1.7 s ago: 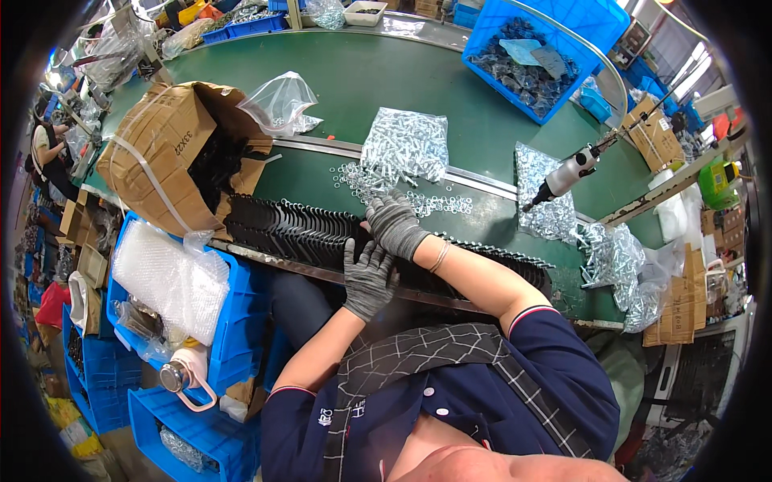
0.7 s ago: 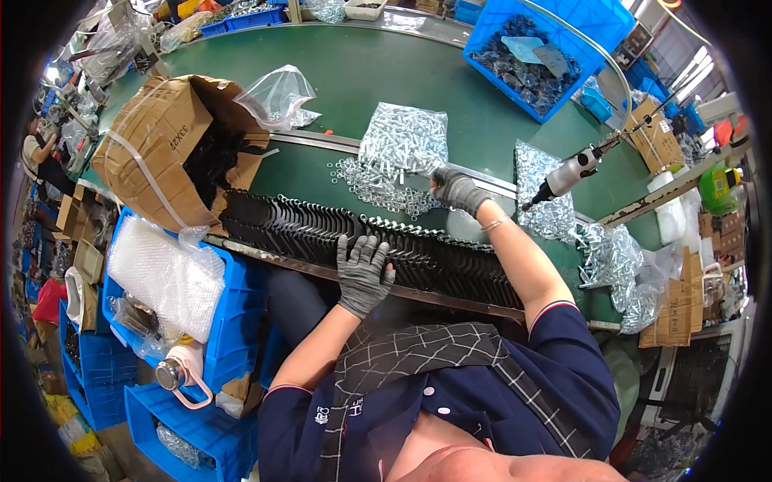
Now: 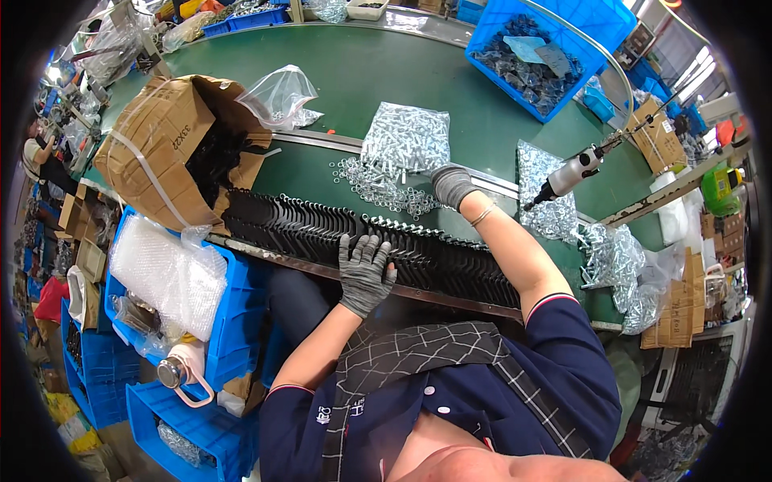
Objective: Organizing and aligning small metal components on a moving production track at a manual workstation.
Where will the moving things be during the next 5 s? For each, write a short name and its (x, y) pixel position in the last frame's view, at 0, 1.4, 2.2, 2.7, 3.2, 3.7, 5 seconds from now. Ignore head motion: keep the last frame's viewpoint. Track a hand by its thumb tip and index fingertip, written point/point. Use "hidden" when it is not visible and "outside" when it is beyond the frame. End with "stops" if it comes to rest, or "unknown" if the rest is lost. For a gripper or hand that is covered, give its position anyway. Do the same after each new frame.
left hand: (392, 265)/(385, 245) (392, 265)/(384, 248) (393, 266)/(384, 248) (391, 267)/(383, 246) (388, 265)/(377, 242) (380, 267)/(372, 246) (352, 260)/(357, 223)
right hand: (429, 189)/(420, 172) (362, 218)/(368, 207) (359, 220)/(366, 203) (352, 222)/(360, 209) (354, 223)/(364, 214) (360, 224)/(362, 218) (372, 223)/(374, 222)

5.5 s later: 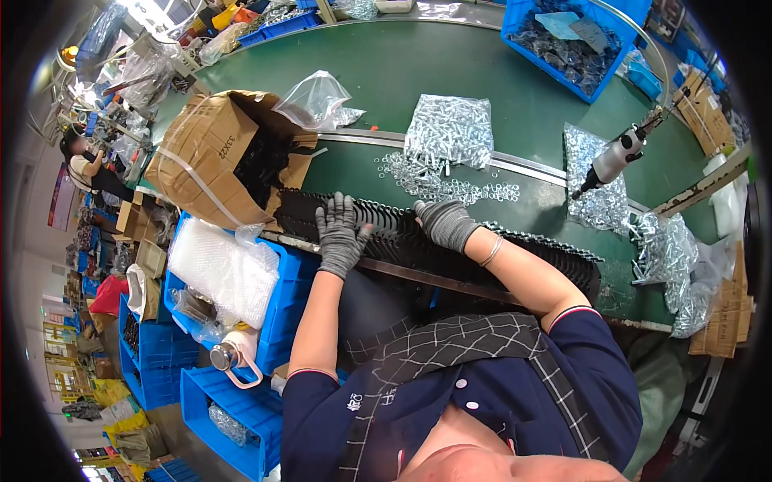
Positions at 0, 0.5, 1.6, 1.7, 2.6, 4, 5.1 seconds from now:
row of black metal brackets: (429, 243) (429, 243) (429, 243) (429, 243) (455, 256) (452, 255) (480, 256)
left hand: (366, 226)/(348, 196) (344, 215)/(317, 195) (429, 264)/(423, 217) (430, 265)/(425, 218) (504, 250)/(504, 233) (489, 240)/(491, 228) (580, 259)/(580, 252)
right hand: (423, 218)/(425, 214) (419, 220)/(426, 213) (434, 229)/(432, 218) (437, 229)/(434, 217) (501, 296)/(499, 264) (472, 291)/(459, 255) (547, 304)/(549, 271)

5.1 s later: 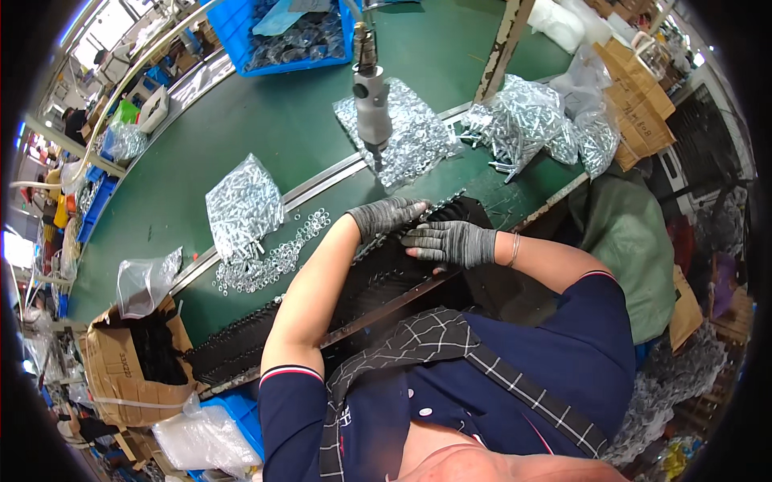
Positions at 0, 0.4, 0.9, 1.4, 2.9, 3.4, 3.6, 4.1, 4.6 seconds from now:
row of black metal brackets: (345, 287) (345, 287) (344, 287) (332, 294) (323, 302) (315, 306) (313, 308) (313, 311) (303, 314)
left hand: (427, 215)/(429, 202) (435, 210)/(438, 199) (414, 214)/(419, 206) (388, 204)/(405, 206) (376, 233)/(381, 229) (326, 235)/(332, 227) (306, 260)/(319, 251) (317, 263)/(328, 252) (293, 253)/(310, 237)
right hand: (435, 273)/(409, 249) (450, 268)/(424, 246) (417, 294)/(383, 271) (410, 307)/(372, 286) (403, 299)/(364, 281) (398, 312)/(356, 292) (366, 328)/(318, 311) (358, 322)/(318, 312) (346, 329)/(304, 317)

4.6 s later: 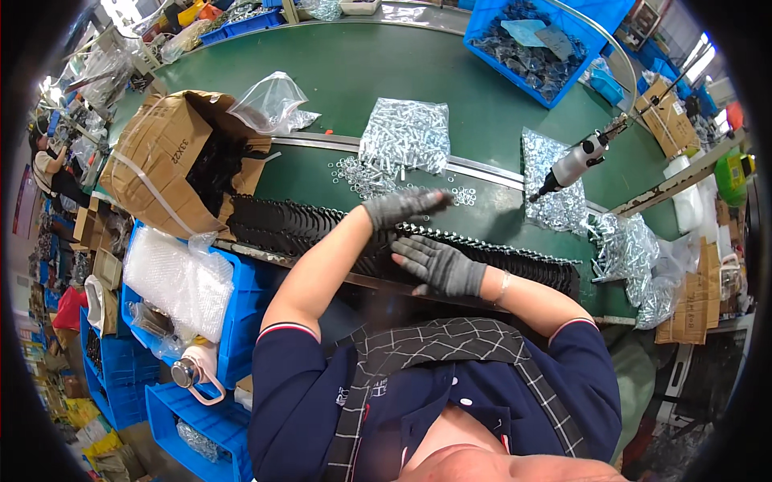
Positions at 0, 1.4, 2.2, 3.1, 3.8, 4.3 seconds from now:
row of black metal brackets: (396, 251) (416, 258) (402, 252) (390, 248) stops
left hand: (441, 200)/(454, 202) (397, 287)/(401, 247) (397, 271)/(396, 234) (362, 255)/(360, 216) (401, 276)/(402, 238) (411, 275)/(416, 252)
right hand: (416, 291)/(397, 254) (423, 294)/(409, 259) (432, 294)/(413, 262) (429, 298)/(412, 260) (427, 292)/(410, 257) (445, 178)/(436, 170)

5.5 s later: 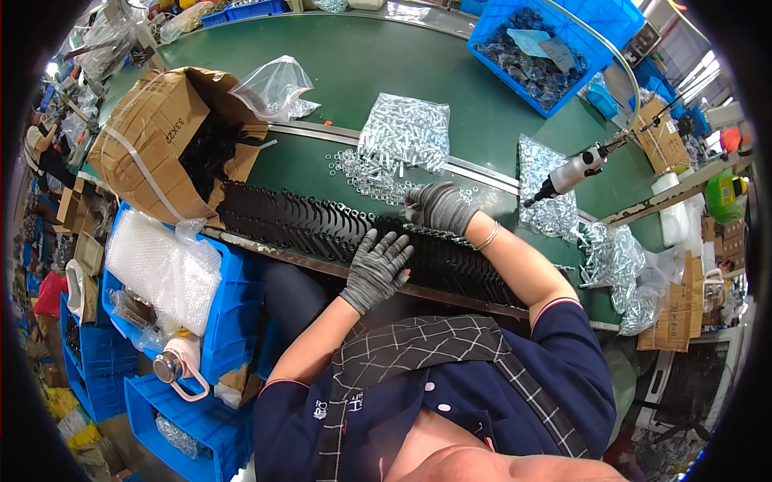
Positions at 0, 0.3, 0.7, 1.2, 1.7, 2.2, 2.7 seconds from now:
handful of silver bolts: (411, 200) (402, 211) (381, 206) (385, 209) (387, 202) (371, 209) (375, 199)
right hand: (414, 218)/(416, 210) (399, 216)/(398, 207) (380, 211)/(373, 208) (390, 212)/(382, 211) (391, 207)/(388, 203) (367, 203)/(374, 217) (379, 203)/(376, 201)

